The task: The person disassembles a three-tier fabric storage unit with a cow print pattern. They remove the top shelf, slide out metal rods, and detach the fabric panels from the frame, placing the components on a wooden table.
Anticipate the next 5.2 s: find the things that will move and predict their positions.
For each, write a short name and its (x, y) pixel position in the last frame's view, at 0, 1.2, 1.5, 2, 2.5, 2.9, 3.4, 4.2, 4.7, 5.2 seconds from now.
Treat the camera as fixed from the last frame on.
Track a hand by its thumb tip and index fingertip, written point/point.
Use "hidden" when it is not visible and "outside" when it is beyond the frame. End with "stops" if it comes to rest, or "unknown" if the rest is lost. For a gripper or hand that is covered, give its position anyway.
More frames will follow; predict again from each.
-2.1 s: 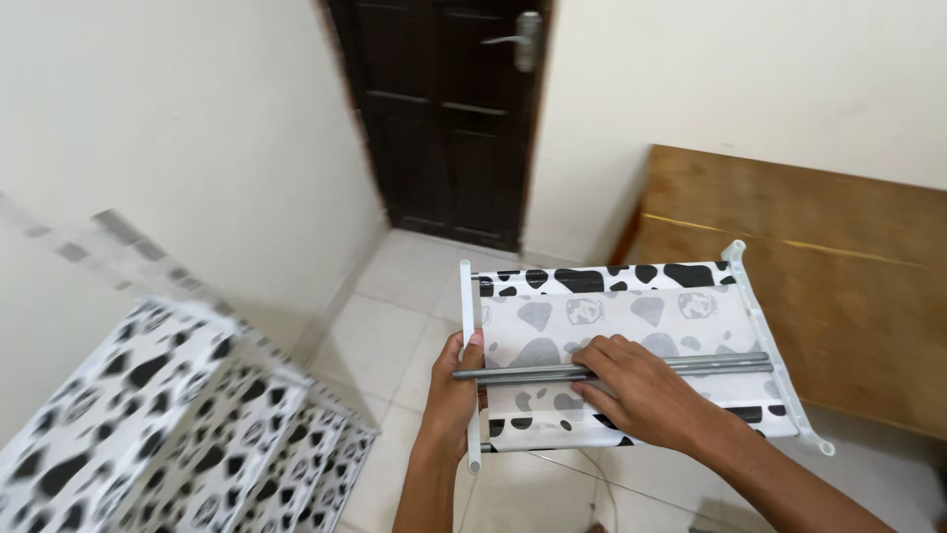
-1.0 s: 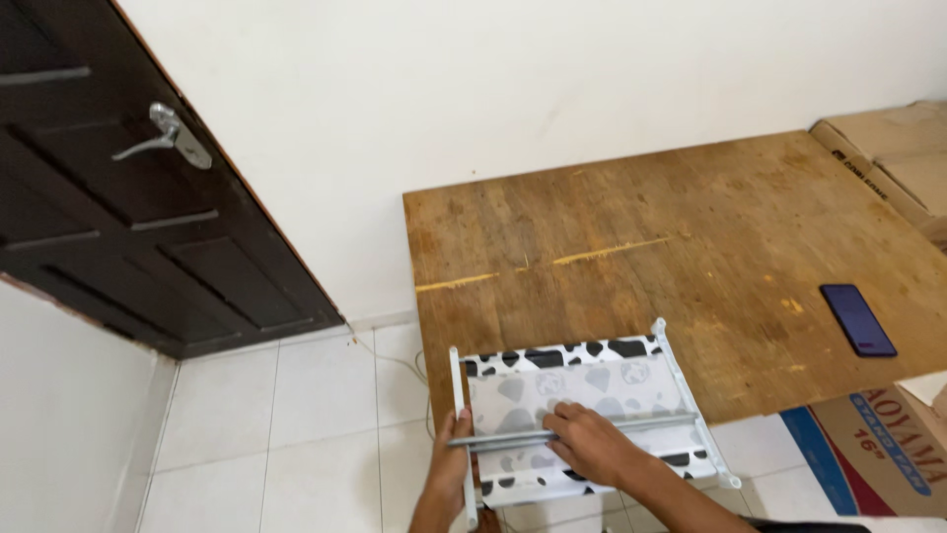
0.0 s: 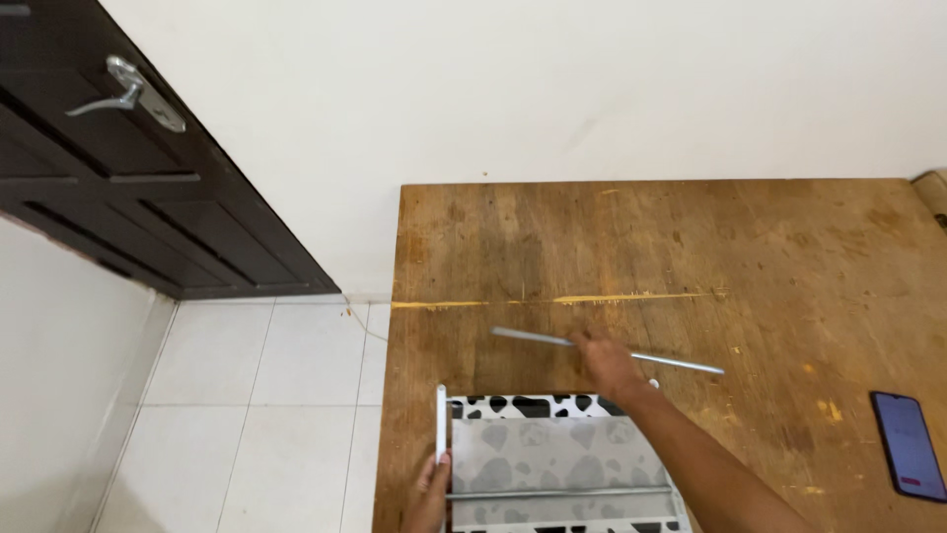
cow print fabric shelf panel: (559, 466) (524, 412) (527, 413) (529, 415) (533, 409) (547, 396) (554, 395) (548, 400) (553, 407) (555, 406)
gray metal rod: (607, 351) (685, 368) (680, 370) (681, 374) (673, 381) stops
gray metal rod: (562, 493) (530, 429) (531, 430) (534, 431) (538, 426) (550, 415) (558, 413) (554, 420) stops
white plastic side bracket: (441, 471) (415, 419) (417, 417) (420, 420) (424, 417) (436, 406) (451, 403) (444, 402) stops
left hand: (446, 452)/(458, 445) (425, 414)/(408, 401) (425, 413)/(409, 401) (428, 413)/(406, 401) (432, 416)/(418, 411) (441, 411)/(435, 411) (451, 408)/(458, 411) (444, 402)/(455, 408) stops
right hand: (579, 356)/(576, 340) (659, 360)/(665, 352) (655, 361)/(664, 353) (654, 372)/(669, 363) (652, 378)/(675, 360) (524, 422)/(520, 400) (466, 426)/(463, 412) (456, 424)/(453, 416) stops

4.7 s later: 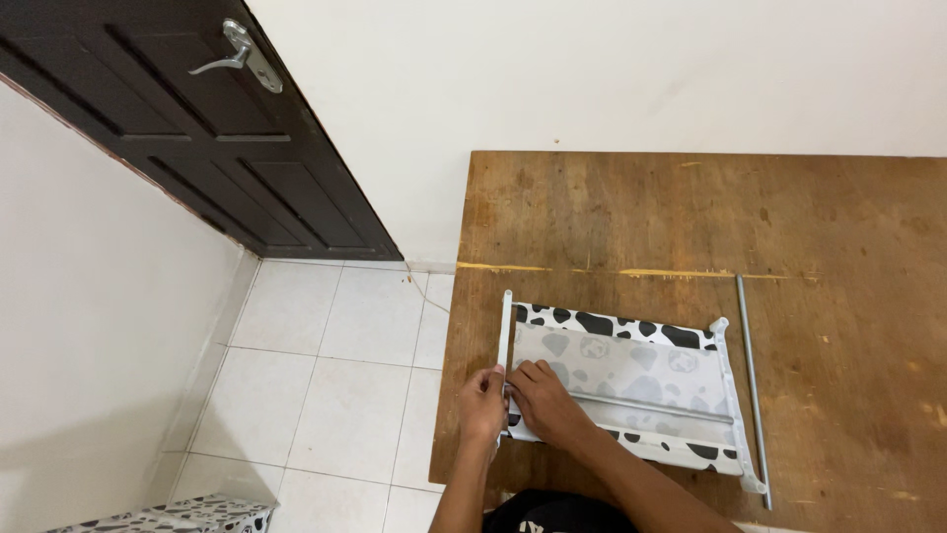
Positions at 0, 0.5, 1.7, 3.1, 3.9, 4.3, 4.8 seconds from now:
cow print fabric shelf panel: (617, 386) (619, 386) (632, 392) (642, 385) (643, 378) (638, 361) (629, 355)
gray metal rod: (621, 403) (622, 404) (627, 417) (635, 411) (636, 403) (635, 386) (630, 374)
white plastic side bracket: (502, 370) (501, 369) (508, 367) (508, 377) (511, 363) (517, 354) (514, 348)
left hand: (500, 367)/(509, 376) (499, 366)/(508, 376) (509, 368)/(512, 385) (517, 286)/(516, 284) (516, 327)/(523, 357) (522, 353)/(530, 376) (507, 343)/(526, 369)
right hand: (512, 393)/(508, 387) (512, 392)/(506, 380) (533, 302)/(528, 294) (528, 314)/(528, 301) (532, 307)/(528, 289) (540, 321)/(540, 292) (527, 373)/(521, 354)

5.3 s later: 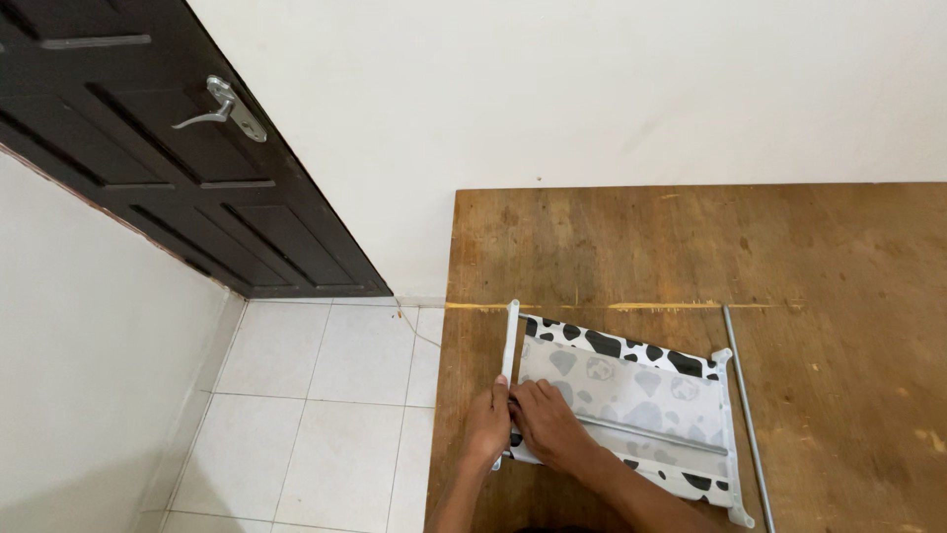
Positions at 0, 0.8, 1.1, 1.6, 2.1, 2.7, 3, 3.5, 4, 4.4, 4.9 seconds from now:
cow print fabric shelf panel: (621, 407) (634, 398) (634, 397) (637, 399) (621, 385) (619, 373) (622, 377) (616, 385) (608, 392) (605, 385) (613, 391)
gray metal rod: (618, 426) (632, 415) (634, 414) (636, 416) (620, 401) (619, 387) (622, 388) (614, 398) (605, 410) stops
white plastic side bracket: (505, 385) (506, 380) (508, 379) (506, 380) (501, 365) (499, 364) (500, 370) (495, 374) (484, 399) (486, 395) (493, 396)
left hand: (501, 377)/(517, 402) (500, 372)/(517, 403) (500, 373)/(518, 403) (501, 369)/(517, 400) (499, 353)/(519, 373) (499, 379)/(509, 405) (500, 379)/(513, 401) (499, 381)/(507, 403) (484, 390)/(486, 404) (490, 397)/(491, 409) (493, 401)/(498, 408)
right hand: (515, 410)/(508, 392) (513, 407)/(516, 394) (513, 406)/(517, 391) (513, 406)/(519, 390) (519, 436)/(512, 411) (512, 427)/(508, 402) (510, 431)/(509, 403) (514, 440)/(505, 413) (511, 470)/(508, 454) (513, 469)/(509, 455) (516, 370)/(515, 349)

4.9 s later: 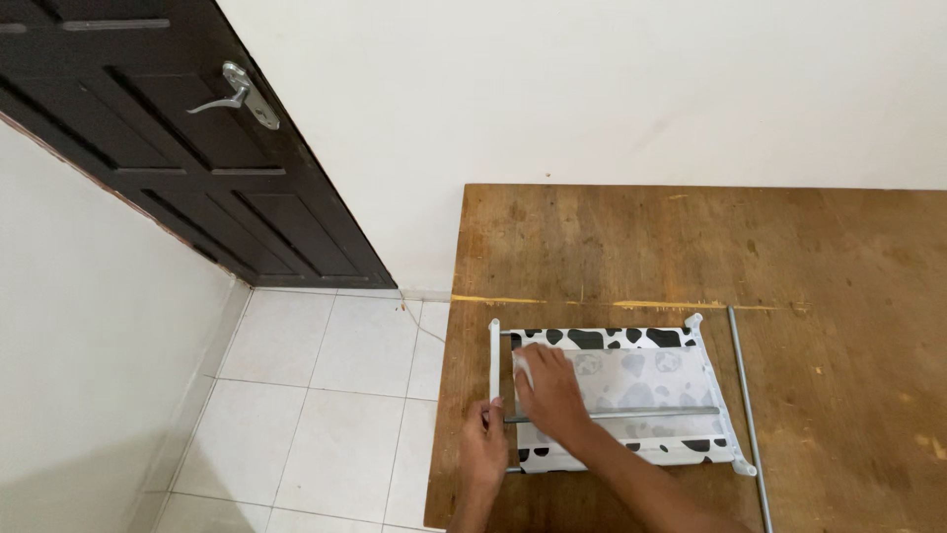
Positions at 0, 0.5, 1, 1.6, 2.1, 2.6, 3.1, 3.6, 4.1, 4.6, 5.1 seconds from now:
cow print fabric shelf panel: (616, 397) (614, 405) (623, 419) (635, 425) (633, 420) (633, 420) (633, 420) (633, 420) (633, 420) (633, 420) (628, 406)
gray metal rod: (613, 415) (612, 426) (620, 436) (631, 442) (629, 439) (629, 439) (629, 439) (629, 439) (629, 439) (629, 439) (627, 427)
white plastic side bracket: (494, 398) (496, 398) (477, 406) (482, 411) (487, 407) (488, 409) (491, 407) (492, 402) (488, 401) (494, 390) (494, 390)
left hand: (495, 403)/(499, 410) (497, 406)/(503, 412) (487, 408)/(491, 413) (490, 410)/(482, 407) (485, 407)/(484, 414) (481, 406)/(479, 400) (480, 404)/(478, 395) (497, 412)/(478, 401) (493, 411)/(480, 413) (498, 405)/(464, 396) (588, 445)/(580, 419)
right hand: (519, 373)/(518, 352) (509, 341)/(506, 328) (518, 353)/(515, 344) (533, 372)/(529, 349) (779, 434)/(806, 441) (796, 479)/(803, 467) (788, 476)/(799, 468) (786, 471)/(798, 463) (784, 472)/(799, 466) (787, 466)/(812, 455) (747, 450)/(756, 451)

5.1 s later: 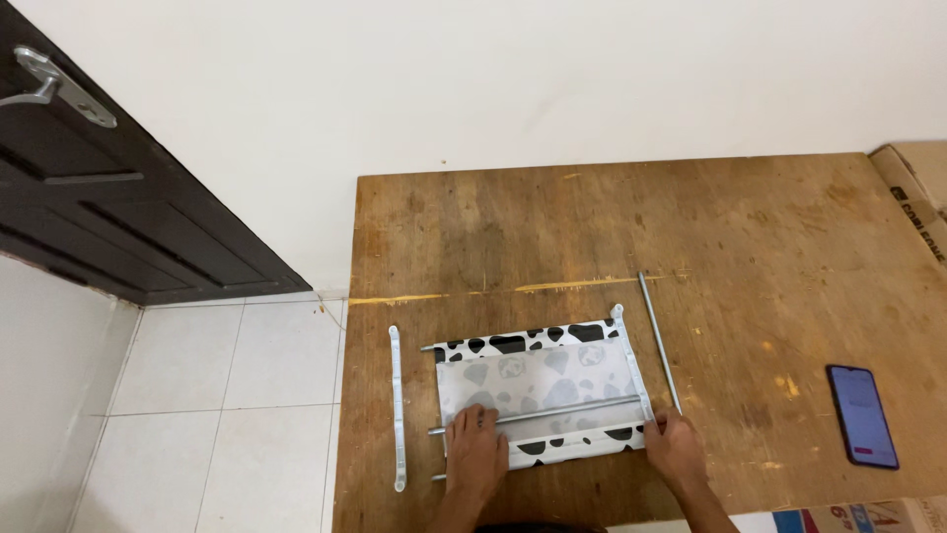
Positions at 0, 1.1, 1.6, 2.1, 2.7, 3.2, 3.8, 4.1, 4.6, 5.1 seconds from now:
cow print fabric shelf panel: (536, 394) (542, 370) (543, 370) (543, 368) (544, 385) (544, 382) (540, 390) (537, 386) (538, 380) (553, 389)
gray metal rod: (536, 415) (534, 389) (535, 391) (537, 384) (537, 403) (533, 401) (533, 409) (527, 398) (528, 387) (492, 373)
left hand: (503, 438)/(494, 413) (611, 456)/(620, 438) (613, 452)/(622, 437) (554, 408)/(559, 381) (551, 412)/(559, 401) (564, 407)/(554, 404) (568, 410)/(551, 411) (566, 399)/(547, 402) (568, 387)/(548, 392) (517, 358)/(507, 370)
right hand: (648, 420)/(656, 420) (643, 437)/(638, 433) (640, 438)/(639, 435) (641, 428)/(640, 442) (643, 388)/(634, 404) (644, 386)/(632, 399) (643, 388)/(630, 396) (644, 383)/(631, 392) (645, 375)/(631, 387) (653, 384)/(638, 393)

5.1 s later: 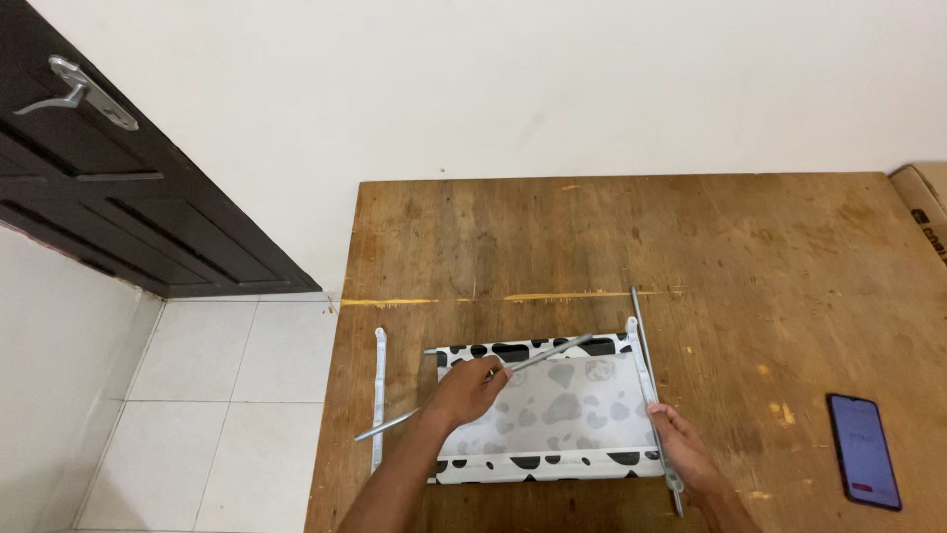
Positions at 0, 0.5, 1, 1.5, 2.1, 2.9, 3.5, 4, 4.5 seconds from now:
cow print fabric shelf panel: (542, 406) (531, 405) (539, 401) (539, 401) (539, 401) (539, 401) (545, 393) (569, 366) (557, 365)
gray metal rod: (479, 385) (565, 393) (634, 389) (693, 392) (677, 394) (685, 383) (693, 390) stops
left hand: (507, 371)/(497, 382) (573, 387)/(570, 378) (639, 377)/(627, 376) (548, 396)/(530, 382) (466, 452)/(444, 426) (465, 439)/(443, 419) (447, 421)/(444, 425) (460, 378)/(464, 383) (458, 378)/(466, 389)
right hand: (654, 409)/(639, 416) (633, 418)/(636, 418) (646, 416)/(634, 420) (693, 408)/(696, 407) (683, 416)/(691, 406) (679, 408)/(702, 396) (648, 402)/(660, 402) (688, 383)/(685, 375) (696, 378)/(690, 369)

